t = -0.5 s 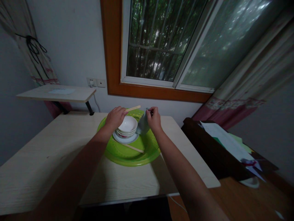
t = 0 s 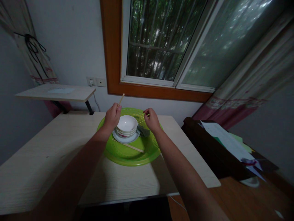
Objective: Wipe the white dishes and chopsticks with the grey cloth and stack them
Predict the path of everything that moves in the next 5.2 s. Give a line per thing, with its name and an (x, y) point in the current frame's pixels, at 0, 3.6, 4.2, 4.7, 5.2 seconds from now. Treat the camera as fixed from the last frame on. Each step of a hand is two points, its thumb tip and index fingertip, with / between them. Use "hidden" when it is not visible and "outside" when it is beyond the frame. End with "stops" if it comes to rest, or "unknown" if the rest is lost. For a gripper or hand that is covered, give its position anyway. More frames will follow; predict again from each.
pair of wooden chopsticks: (120, 103) (130, 143) stops
pair of wooden chopsticks: (131, 147) (131, 147) (129, 148) (128, 151) (124, 117)
right hand: (146, 116)/(144, 113) (138, 152)/(141, 150) (140, 154)/(140, 152) (139, 154)/(137, 153) (132, 129)/(132, 131)

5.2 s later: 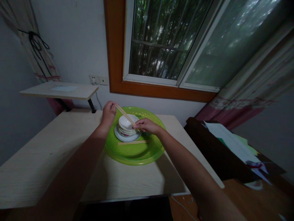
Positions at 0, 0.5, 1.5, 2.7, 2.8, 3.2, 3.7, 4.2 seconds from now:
grey cloth: (144, 129) (144, 129) (145, 122) (144, 119) (144, 118) (147, 117) (149, 120) (151, 117)
pair of wooden chopsticks: (126, 116) (128, 113) (124, 109) (133, 115) (133, 115) (134, 112) (133, 113) (134, 116)
left hand: (116, 105)/(119, 107) (131, 115)/(132, 115) (125, 107)/(129, 108) (132, 117)/(134, 115) (131, 117)/(131, 116) (127, 113)/(127, 113) (126, 113)/(126, 114) (127, 114)/(127, 116)
right hand: (134, 128)/(134, 130) (134, 124)/(135, 127) (144, 116)/(146, 119) (142, 113)/(141, 115) (142, 112)/(141, 114) (148, 109)/(147, 111) (152, 107)/(151, 108) (153, 107)/(154, 107)

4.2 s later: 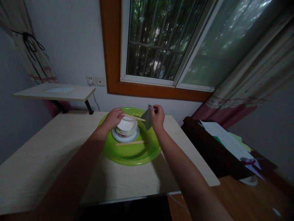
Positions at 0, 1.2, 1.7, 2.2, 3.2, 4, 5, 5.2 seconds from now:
grey cloth: (147, 117) (144, 119) (141, 123) (141, 124) (146, 112) (133, 121) (135, 118) (135, 118)
left hand: (124, 115)/(125, 116) (119, 113)/(120, 115) (122, 114)/(122, 116) (121, 114)/(121, 115) (124, 115)/(124, 118) (126, 114)/(126, 117) stops
right hand: (150, 108)/(151, 108) (149, 113)/(149, 111) (139, 118)/(139, 117) (140, 118)/(140, 116) (150, 110)/(151, 107) (136, 118)/(136, 118) (139, 115)/(138, 115) (138, 116)/(137, 115)

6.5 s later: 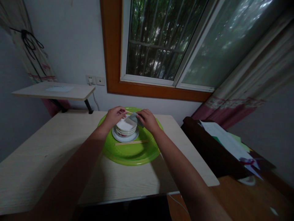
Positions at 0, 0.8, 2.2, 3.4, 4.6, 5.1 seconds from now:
grey cloth: (136, 119) (137, 119) (149, 120) (132, 121) (139, 116) (139, 116)
pair of wooden chopsticks: (135, 114) (129, 111) (124, 103) (132, 116) (128, 110) (127, 110)
left hand: (127, 113)/(127, 112) (118, 107)/(120, 108) (112, 105)/(111, 105) (128, 115)/(128, 117) (117, 105)/(117, 107) (115, 105)/(115, 107)
right hand: (137, 116)/(136, 115) (138, 115)/(137, 115) (151, 108)/(152, 110) (133, 119)/(133, 117) (140, 114)/(138, 113) (139, 113)/(138, 113)

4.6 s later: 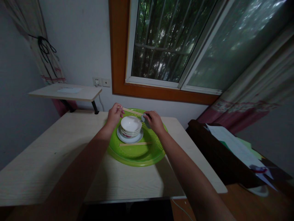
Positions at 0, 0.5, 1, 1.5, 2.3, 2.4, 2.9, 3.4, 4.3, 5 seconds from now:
grey cloth: (144, 117) (143, 117) (150, 120) (152, 118) (146, 124) (145, 122) (146, 122) (148, 122) (147, 125) (148, 116)
pair of wooden chopsticks: (133, 112) (132, 111) (129, 107) (135, 114) (135, 115) (135, 114) (132, 112) (131, 112) (135, 114) (133, 111)
left hand: (122, 107)/(122, 109) (120, 106)/(121, 108) (116, 105)/(116, 106) (123, 108)/(123, 109) (125, 109)/(125, 110) (124, 109)/(125, 110) (120, 106)/(121, 107) (119, 106)/(120, 108) (128, 110)/(128, 111) (125, 109)/(126, 110)
right hand: (145, 115)/(143, 115) (144, 115)/(143, 114) (152, 112)/(151, 111) (158, 109)/(157, 109) (146, 114)/(148, 113) (145, 115)/(145, 116) (144, 117)/(143, 115) (147, 117)/(146, 115) (149, 114)/(148, 113) (152, 112)/(152, 112)

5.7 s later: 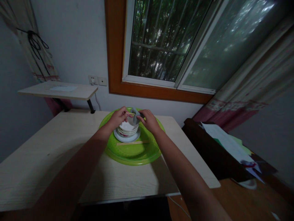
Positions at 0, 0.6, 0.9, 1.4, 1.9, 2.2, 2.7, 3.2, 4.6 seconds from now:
grey cloth: (134, 118) (134, 117) (136, 117) (138, 117) (137, 117) (142, 116) (148, 110) (139, 116) (138, 115)
pair of wooden chopsticks: (134, 115) (133, 116) (129, 111) (130, 112) (129, 112) (125, 109) (127, 108) (126, 109) (130, 110)
left hand: (130, 114)/(128, 116) (129, 113)/(128, 114) (120, 106)/(120, 108) (121, 106)/(121, 108) (120, 106)/(120, 107) (112, 102)/(112, 104) (113, 103)/(113, 105) (117, 104)/(116, 106) (125, 108)/(123, 110)
right hand: (137, 117)/(137, 114) (136, 119)/(135, 116) (139, 119)/(137, 115) (139, 119)/(138, 115) (139, 119)/(137, 115) (143, 117)/(142, 113) (149, 111)/(150, 107) (140, 117)/(139, 112) (139, 115)/(139, 111)

